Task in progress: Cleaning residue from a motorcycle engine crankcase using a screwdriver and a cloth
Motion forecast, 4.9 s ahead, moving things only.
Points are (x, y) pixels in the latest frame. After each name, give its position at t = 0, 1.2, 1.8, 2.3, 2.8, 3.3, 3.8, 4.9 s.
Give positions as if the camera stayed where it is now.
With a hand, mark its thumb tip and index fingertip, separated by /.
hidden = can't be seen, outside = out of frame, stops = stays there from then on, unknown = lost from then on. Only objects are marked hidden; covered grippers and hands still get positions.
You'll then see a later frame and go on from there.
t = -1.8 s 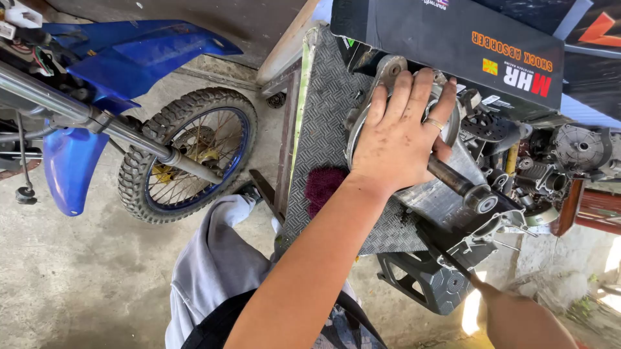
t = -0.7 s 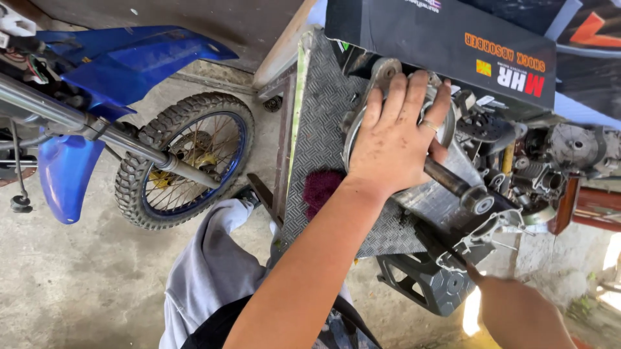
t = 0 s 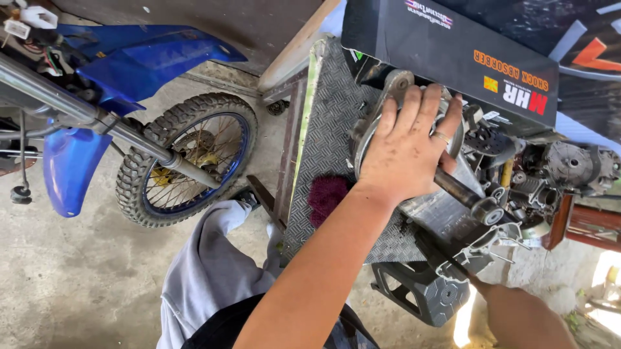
long dark screwdriver: (460, 269) (449, 248) (472, 276) (454, 259) (460, 266) (442, 250) (419, 281) (411, 323)
maroon cloth: (327, 197) (327, 197) (327, 197) (327, 197) (327, 197) (327, 197) (327, 197) (366, 202)
left hand: (446, 154)/(453, 95) (444, 152)/(453, 91) (445, 152)/(454, 94) (441, 148)/(452, 91) (441, 153)/(450, 92) (443, 154)/(451, 93) (439, 154)/(450, 94) (362, 249)/(370, 206)
right hand: (506, 312)/(467, 274) (477, 273)/(449, 249) (509, 313)/(485, 283) (484, 290)/(463, 271) (500, 302)/(471, 271) (470, 284)/(445, 259) (439, 315)/(431, 299) outside/(410, 337)

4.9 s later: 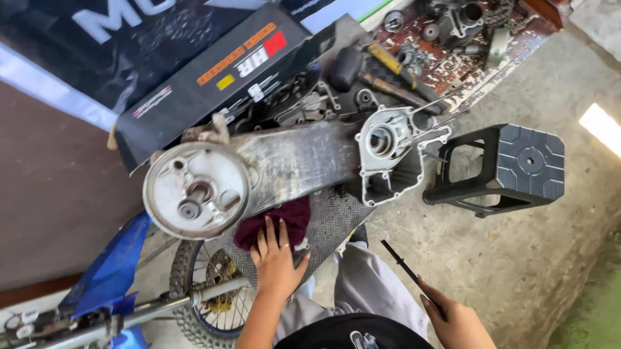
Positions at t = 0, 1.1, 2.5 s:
long dark screwdriver: (409, 272) (375, 282) (338, 288)
maroon cloth: (277, 222) (311, 212) (322, 211)
left hand: (308, 254)/(279, 223) (326, 223)/(314, 199) (324, 222)/(322, 202)
right hand: (427, 304)/(420, 285) (392, 316)/(384, 295) (354, 324)/(354, 304)

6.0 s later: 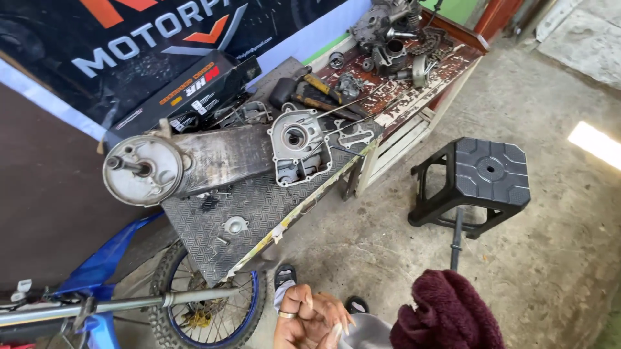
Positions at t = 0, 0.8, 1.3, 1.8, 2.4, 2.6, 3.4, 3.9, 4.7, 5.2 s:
long dark screwdriver: hidden hidden hidden (433, 216) (354, 209) (332, 235) (372, 264) (294, 209) (283, 194) (286, 203)
maroon cloth: hidden hidden hidden (425, 285) (360, 268) (291, 260) (291, 191) (266, 210) stops
left hand: (337, 326)/(311, 301) (358, 333)/(315, 302) (362, 334)/(317, 309) (336, 305)/(313, 292) (346, 277)/(336, 248) (286, 261)/(272, 244) (289, 198)/(288, 187) (265, 206)/(268, 205) (169, 143)/(160, 130) (168, 158)/(160, 146)

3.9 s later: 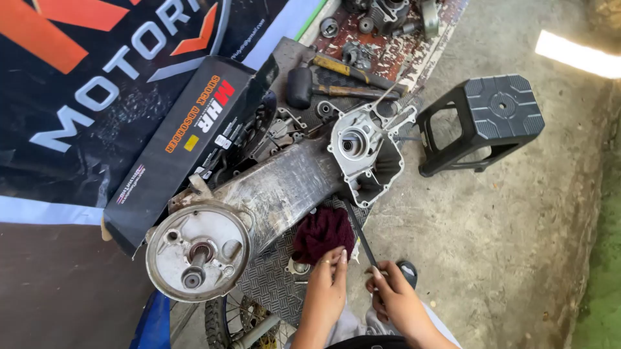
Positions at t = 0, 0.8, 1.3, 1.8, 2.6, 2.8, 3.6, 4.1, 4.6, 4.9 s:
long dark screwdriver: (363, 242) (353, 233) (357, 241) (352, 238) (351, 241) (353, 243) (352, 250) (362, 247) (371, 241) (374, 242)
left hand: (345, 259)/(340, 252) (222, 230)/(202, 216) (208, 239)/(191, 226) (166, 240)/(139, 230) (127, 239)/(147, 235) (157, 236)/(134, 230) (177, 239)/(162, 231) (181, 244)/(161, 238) (187, 249)/(167, 242) (184, 244)/(165, 239)
right hand: (378, 272)/(372, 271) (361, 255)/(353, 260) (365, 260)/(357, 265) (362, 258)/(355, 266) (358, 252)/(355, 264) (362, 258)/(355, 265) (360, 272)/(359, 272) (374, 266)/(368, 280) (392, 282)/(391, 268) (397, 277)/(396, 264)

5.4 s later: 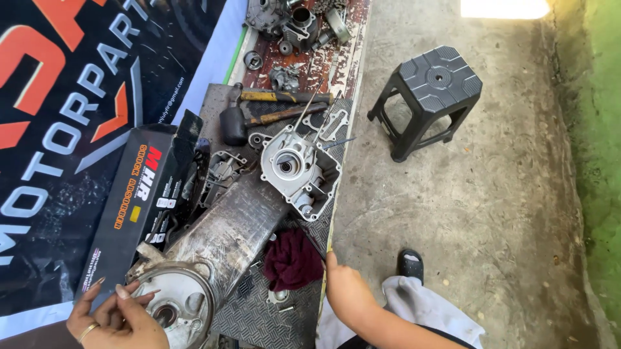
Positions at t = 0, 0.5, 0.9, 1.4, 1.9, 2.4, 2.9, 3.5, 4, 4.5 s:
long dark screwdriver: (316, 246) (324, 230) (309, 242) (310, 238) (314, 236) (314, 205) (311, 194) (314, 194) (306, 201) (310, 195)
left hand: (118, 294)/(94, 295) (126, 291)/(104, 290) (135, 290)/(113, 286) (127, 288)/(109, 285) (122, 294)/(100, 287) (114, 285)/(94, 277) (110, 284)/(85, 277) (109, 286)/(82, 279) stops
right hand: (334, 276)/(334, 263) (352, 247)/(354, 242) (327, 269)/(331, 268) (334, 261)/(335, 267) (330, 247)/(336, 260) (335, 209)/(348, 211) (321, 191)/(337, 190) (324, 193)/(338, 190) (322, 204)/(336, 201) (320, 196)/(336, 196)

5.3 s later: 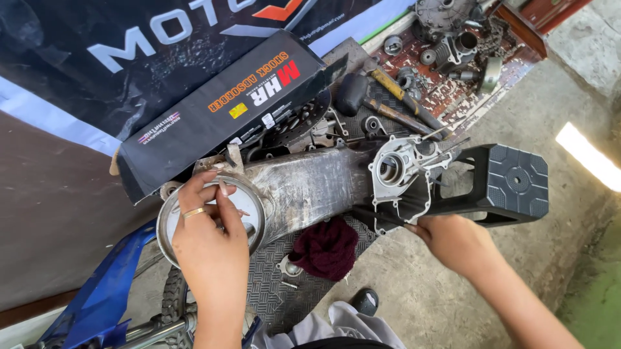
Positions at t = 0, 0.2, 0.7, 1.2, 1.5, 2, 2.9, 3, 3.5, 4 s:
long dark screwdriver: (396, 220) (397, 218) (391, 220) (393, 217) (392, 213) (393, 215) (366, 244) (379, 239) (391, 251) (408, 283)
left hand: (224, 196)/(211, 176) (223, 194)/(210, 176) (222, 196)/(207, 177) (222, 197)/(207, 177) (223, 197)/(208, 176) (223, 197)/(209, 176) (224, 202)/(212, 179) (224, 202)/(213, 179) (249, 234)/(243, 238) (325, 270)/(320, 247)
right hand: (413, 228)/(422, 232) (411, 227)/(425, 232) (407, 227)/(419, 231) (410, 220)/(424, 227) (408, 216)/(426, 225) (408, 219)/(422, 225) (390, 253)/(408, 259) (404, 253)/(423, 264) (405, 279)/(403, 290) (423, 322)/(415, 322)

